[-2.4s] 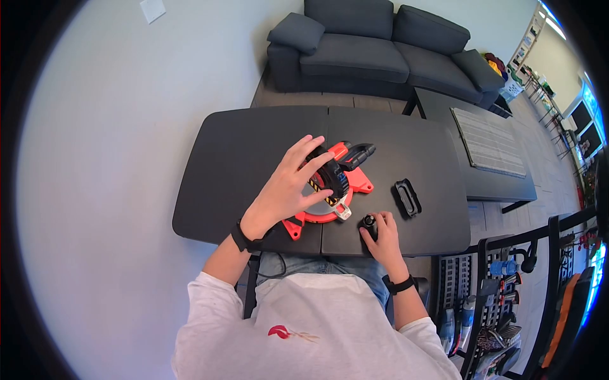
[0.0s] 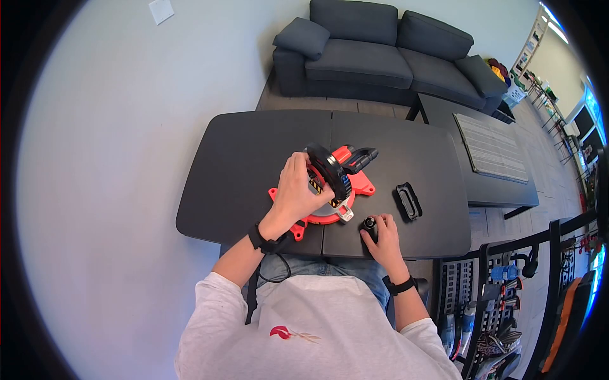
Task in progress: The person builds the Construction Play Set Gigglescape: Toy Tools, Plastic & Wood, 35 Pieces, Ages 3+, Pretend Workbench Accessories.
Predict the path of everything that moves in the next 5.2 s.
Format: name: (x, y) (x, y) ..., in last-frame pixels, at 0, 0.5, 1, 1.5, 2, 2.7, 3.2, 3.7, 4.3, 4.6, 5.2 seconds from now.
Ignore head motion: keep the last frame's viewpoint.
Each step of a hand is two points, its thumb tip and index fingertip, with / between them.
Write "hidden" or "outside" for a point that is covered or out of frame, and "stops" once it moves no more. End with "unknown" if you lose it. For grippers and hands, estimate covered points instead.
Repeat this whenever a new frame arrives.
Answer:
left hand: (326, 185)/(310, 163) (326, 185)/(312, 160) (313, 176)/(305, 157) (312, 191)/(307, 168) (309, 195)/(305, 169) stops

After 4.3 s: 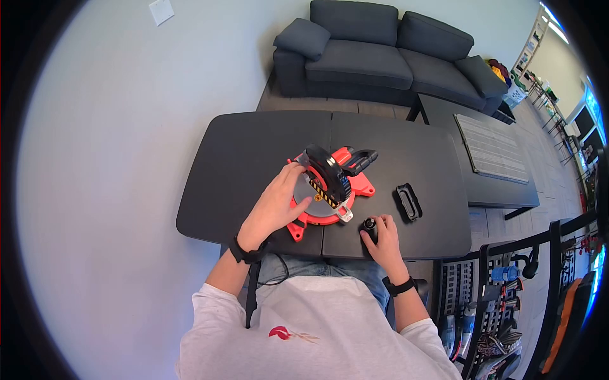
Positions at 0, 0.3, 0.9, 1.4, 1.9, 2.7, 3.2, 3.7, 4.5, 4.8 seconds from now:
left hand: (309, 200)/(304, 167) (311, 199)/(305, 167) (311, 200)/(305, 166) (309, 207)/(305, 165) (307, 195)/(304, 164) (315, 188)/(309, 165) (325, 190)/(311, 165) (323, 191)/(309, 167) (310, 207)/(300, 183) (308, 215)/(299, 191)
right hand: (364, 233)/(371, 219) (364, 233)/(371, 219) (364, 233)/(371, 218) (364, 231)/(370, 218) (364, 230)/(370, 217) (367, 231)/(375, 220) (367, 230)/(372, 217) (366, 231)/(374, 216) (407, 218)/(423, 199) (436, 235)/(443, 230)

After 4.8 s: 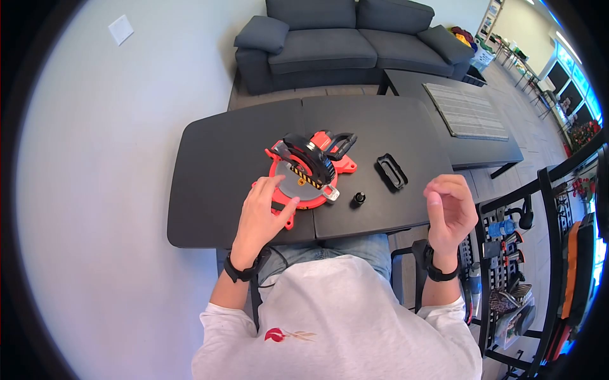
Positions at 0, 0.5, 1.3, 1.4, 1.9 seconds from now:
right hand: (425, 194)/(432, 186) (423, 204)/(428, 200) (405, 175)/(409, 171) (399, 181)/(406, 170) (391, 181)/(403, 161)

